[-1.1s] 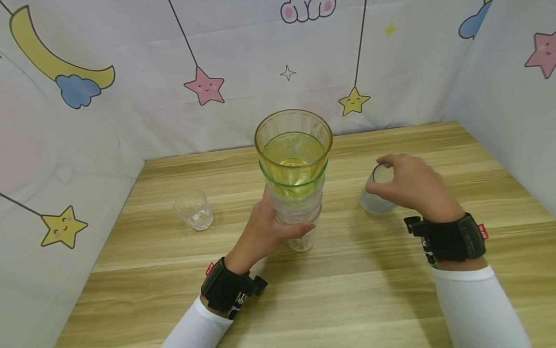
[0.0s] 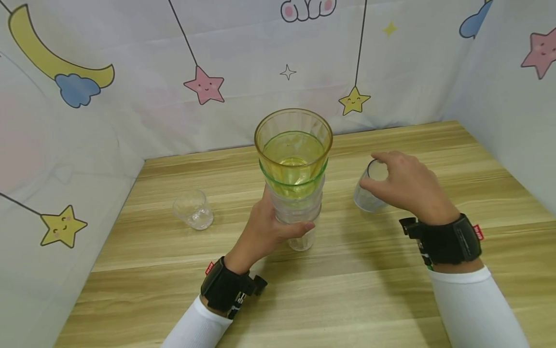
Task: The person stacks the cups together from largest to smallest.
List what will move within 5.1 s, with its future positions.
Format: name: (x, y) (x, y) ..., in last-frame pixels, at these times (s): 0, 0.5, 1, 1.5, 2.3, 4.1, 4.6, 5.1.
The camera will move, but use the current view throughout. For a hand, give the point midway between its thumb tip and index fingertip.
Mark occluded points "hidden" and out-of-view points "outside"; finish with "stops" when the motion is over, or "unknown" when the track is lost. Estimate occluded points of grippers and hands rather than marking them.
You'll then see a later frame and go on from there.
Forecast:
translucent blue plastic cup: (371, 188) (366, 180) (365, 174) (363, 168) (370, 156) hidden hidden (308, 100)
right hand: (361, 167) (361, 153) (362, 142) (366, 138) (386, 126) unknown

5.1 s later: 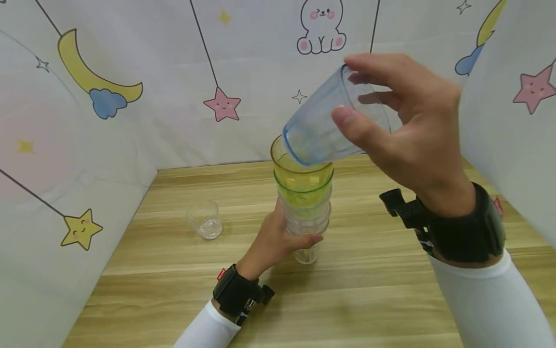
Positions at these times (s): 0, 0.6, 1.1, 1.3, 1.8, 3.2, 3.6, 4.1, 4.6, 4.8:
translucent blue plastic cup: (328, 120) (317, 149) (315, 148) (301, 144) stops
left hand: (307, 215) (307, 216) (307, 215) (309, 217) (308, 215) (284, 216) (267, 208) (248, 203) (229, 200) (222, 201)
right hand: (336, 91) (292, 133) (300, 128) (288, 149) (288, 166) (287, 203) (289, 207) stops

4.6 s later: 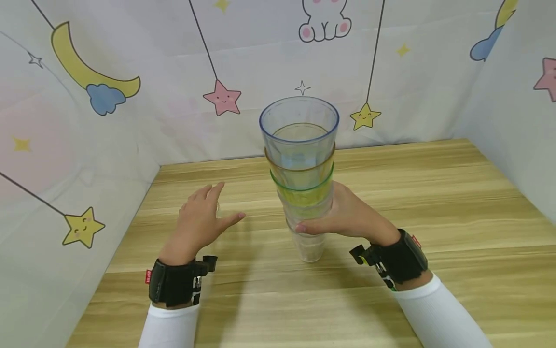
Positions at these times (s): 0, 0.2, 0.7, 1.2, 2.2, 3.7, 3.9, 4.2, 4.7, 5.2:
small clear plastic cup: (200, 218) (200, 218) (200, 218) (212, 213) (212, 211) (228, 200) (226, 199) (226, 198) (227, 195) (228, 191)
left hand: (229, 198) (222, 199) (216, 201) (214, 206) (215, 203) (228, 187) (228, 186) (228, 184) (227, 178) (229, 176)

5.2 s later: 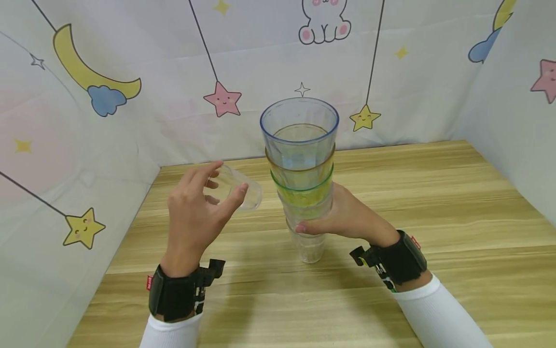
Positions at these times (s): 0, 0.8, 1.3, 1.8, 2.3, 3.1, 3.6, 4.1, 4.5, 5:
small clear plastic cup: (233, 189) (227, 184) (228, 172) (218, 152) (216, 133) hidden hidden (271, 92) (301, 133) (301, 133)
left hand: (230, 176) (222, 168) (223, 154) (213, 133) (210, 107) unknown

